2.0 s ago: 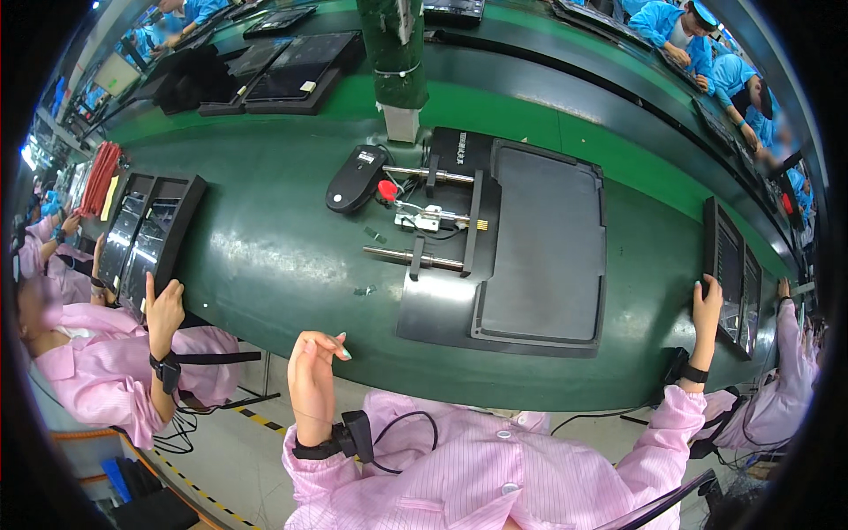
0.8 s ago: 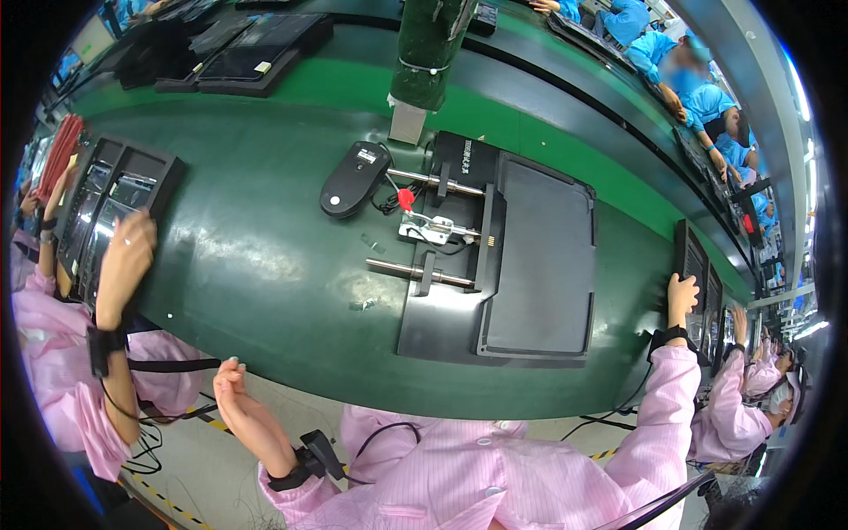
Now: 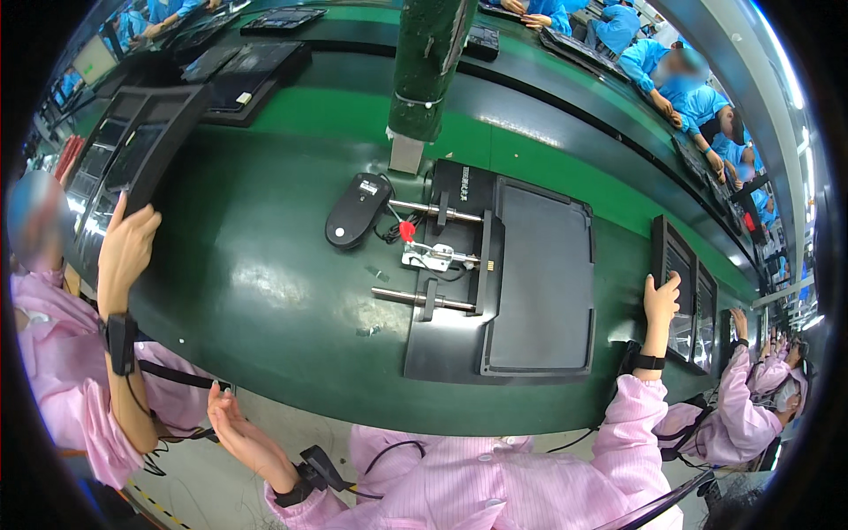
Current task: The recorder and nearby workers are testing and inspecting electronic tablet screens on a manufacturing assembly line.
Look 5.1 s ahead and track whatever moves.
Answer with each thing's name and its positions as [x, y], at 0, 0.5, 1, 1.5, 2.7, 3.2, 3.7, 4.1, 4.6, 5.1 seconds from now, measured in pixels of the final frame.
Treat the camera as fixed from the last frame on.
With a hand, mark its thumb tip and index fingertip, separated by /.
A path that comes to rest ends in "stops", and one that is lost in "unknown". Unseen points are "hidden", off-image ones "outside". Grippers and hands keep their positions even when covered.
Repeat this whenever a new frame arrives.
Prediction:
black two-slot foam tray: [689, 294] [687, 297] [672, 292] [658, 286] [657, 299] stops
black tablet with green test bars: [680, 289] [677, 290] [661, 288] [645, 283] [633, 304] [642, 303] [674, 285] [653, 289] [621, 288] [598, 275]
black tablet with green test bars: [705, 319] [705, 320] [696, 317] [685, 312] [679, 322] stops
left hand: [215, 410]/[228, 400] [222, 399]/[236, 392] [259, 369]/[276, 366] [263, 369]/[276, 367] [249, 355]/[259, 354] [252, 353]/[263, 349] [462, 394]/[470, 364] [550, 397]/[548, 378] [553, 363]/[563, 356] [408, 224]/[421, 237]
right hand: [650, 278]/[672, 273] [655, 283]/[664, 292] [634, 278]/[640, 300] [604, 310]/[614, 316] [657, 320]/[668, 310] [674, 316]/[666, 306] [701, 356]/[692, 330] [681, 350]/[656, 316] [662, 343]/[619, 315] [648, 305]/[621, 297]

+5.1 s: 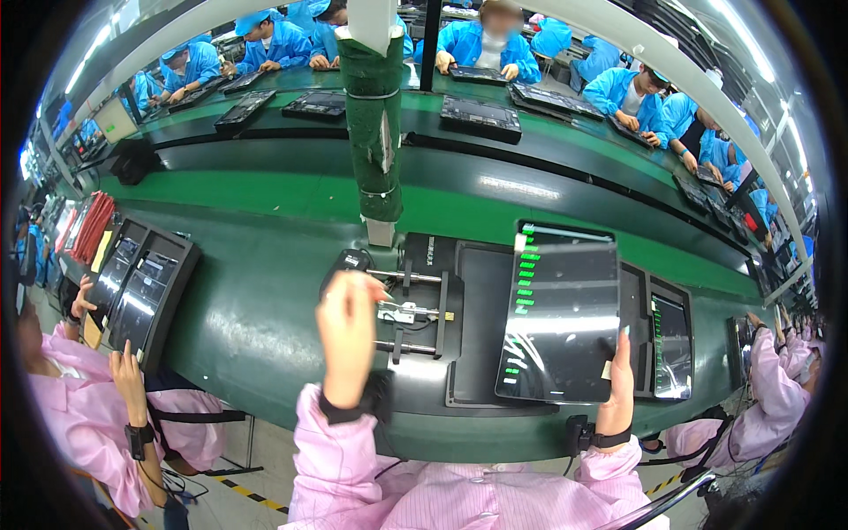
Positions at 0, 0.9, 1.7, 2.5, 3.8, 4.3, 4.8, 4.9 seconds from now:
black tablet with green test bars: [562, 313] [508, 326] [508, 326] [508, 326] [515, 320] [559, 325] [622, 324] [620, 321]
left hand: [369, 285]/[383, 294] [351, 268]/[367, 278] [443, 320]/[446, 292] [355, 292]/[341, 263] [362, 291]/[369, 253] [350, 285]/[342, 262] [347, 285]/[343, 283] [346, 284]/[342, 284]
right hand: [619, 332]/[593, 330] [564, 381]/[595, 325] [538, 410]/[584, 338] [537, 407]/[572, 340] [589, 330]/[580, 309] [606, 362]/[603, 340] [659, 342]/[651, 338] [660, 335]/[650, 329]

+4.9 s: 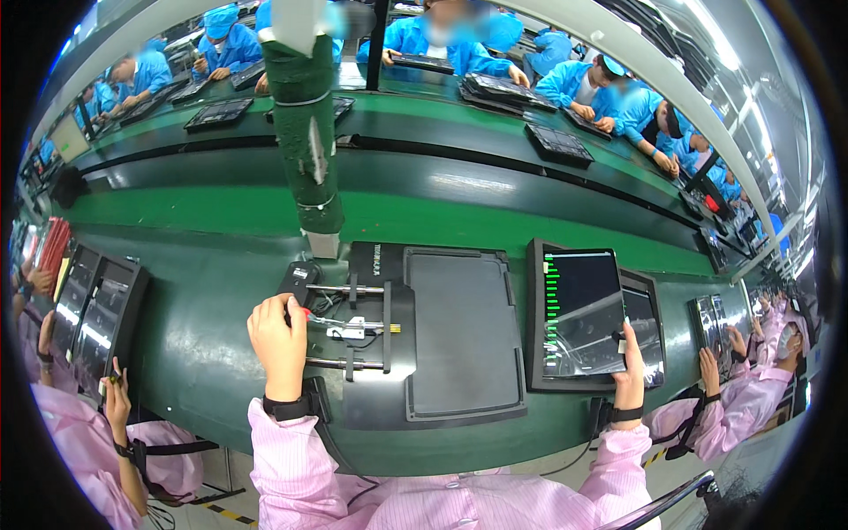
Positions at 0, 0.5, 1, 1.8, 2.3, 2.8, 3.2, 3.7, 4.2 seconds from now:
black tablet with green test bars: [583, 314] [563, 303] stops
black tablet with green test bars: [643, 329] [643, 329] [640, 335] [677, 317] [601, 327] [572, 333] [552, 314] [501, 333] [463, 331]
left hand: [293, 302]/[290, 301] [282, 302]/[283, 301] [283, 301]/[286, 300] [339, 340]/[345, 316] [502, 428]/[497, 421] [518, 400]/[512, 401] [479, 384]/[481, 372] [294, 306]/[295, 289] [286, 295]/[286, 290]
right hand: [626, 325]/[615, 321] [668, 342]/[675, 338] [677, 337]/[664, 351] [698, 347]/[682, 339] [624, 373]/[596, 344] [597, 373]/[548, 351] [600, 354]/[557, 342] [547, 336]/[532, 339] [546, 352]/[550, 316]

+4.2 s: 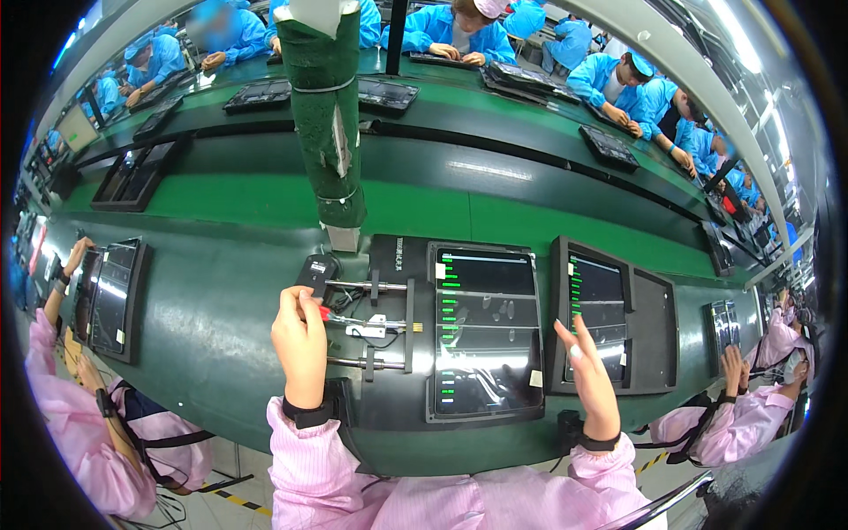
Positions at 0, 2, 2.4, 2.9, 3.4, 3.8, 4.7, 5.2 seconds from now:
red-handled toggle clamp: [323, 313] [390, 326] [391, 325] [386, 324] stops
left hand: [303, 292]/[304, 286] [394, 328]/[392, 316] [392, 327]/[392, 317] [388, 325]/[390, 317] [314, 302]/[305, 282] [317, 306]/[305, 276] [319, 311]/[298, 276] [343, 311]/[337, 282]
right hand: [569, 357]/[573, 318] [517, 414]/[551, 353] [516, 414]/[551, 354] [515, 413]/[549, 354] [515, 412]/[549, 355] [514, 412]/[548, 355] [513, 412]/[546, 357] [520, 413]/[567, 348]

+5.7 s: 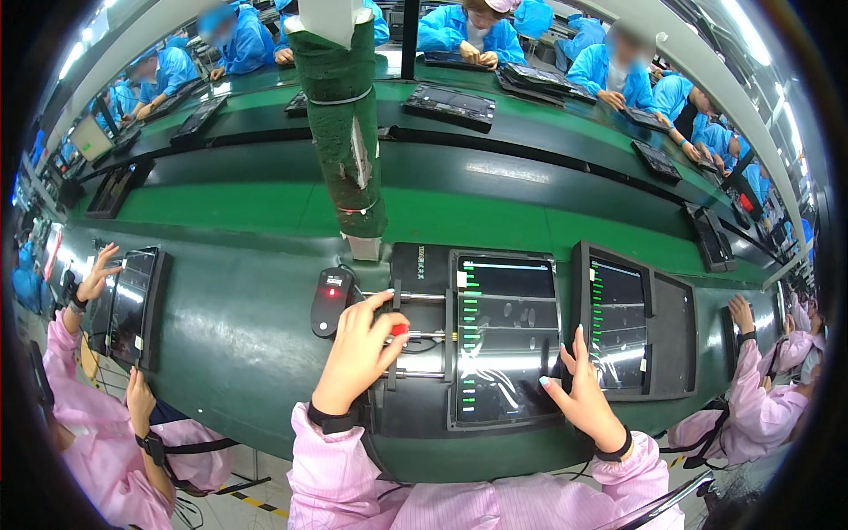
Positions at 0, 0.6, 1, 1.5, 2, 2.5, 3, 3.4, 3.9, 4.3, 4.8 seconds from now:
black two-slot foam tray: [643, 326] [643, 326] [643, 326] [643, 326] [643, 326] [643, 326] [647, 318] [635, 233] [680, 246] stops
black tablet with green test bars: [617, 325] [617, 325] [617, 325] [617, 325] [617, 325] [617, 325] [625, 312] [610, 227] [669, 244] stops
black tablet with green test bars: [506, 341] [517, 332] [523, 337] [679, 329] [667, 337] [665, 339] [676, 316] [664, 243] [702, 251] stops
red-handled toggle clamp: [399, 330] [361, 320] stops
left hand: [398, 338]/[396, 324] [356, 323]/[363, 313] [353, 321]/[360, 312] [349, 318]/[357, 317] [346, 316]/[359, 318] [343, 317]/[353, 318] [350, 322]/[360, 320] [373, 327]/[371, 320] [358, 316]/[360, 307] outside/[584, 528] unknown
right hand: [542, 387]/[582, 332] [580, 387]/[596, 338] [566, 374]/[563, 345] [718, 344]/[706, 345] [712, 353]/[692, 346] [649, 413]/[683, 396] [626, 384]/[681, 356] [629, 282]/[675, 255] [634, 292]/[631, 286] [620, 298]/[610, 299] [619, 299]/[608, 300]

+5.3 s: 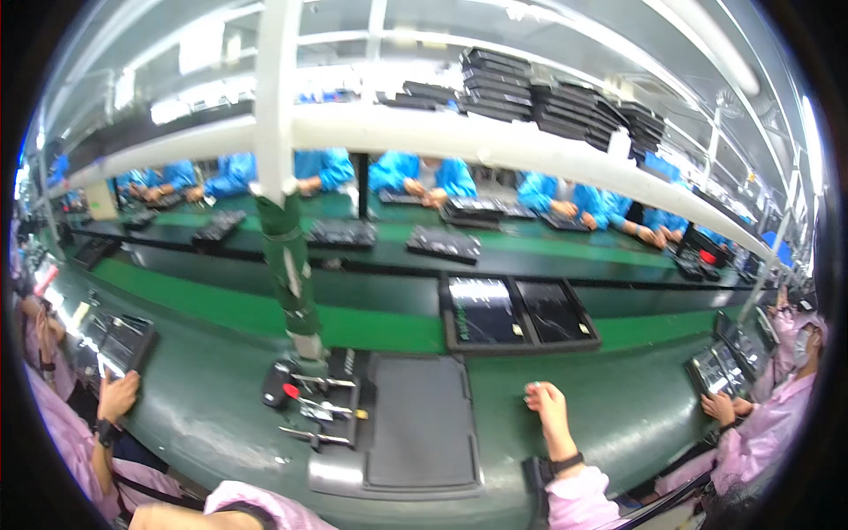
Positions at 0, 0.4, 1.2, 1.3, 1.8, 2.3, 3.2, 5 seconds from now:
right hand: [537, 384]/[528, 387] [533, 385]/[525, 389] [524, 393]/[512, 403] [522, 394]/[510, 405] [515, 400]/[504, 410] [513, 401]/[501, 411] [510, 404]/[499, 414] [504, 408]/[494, 419]

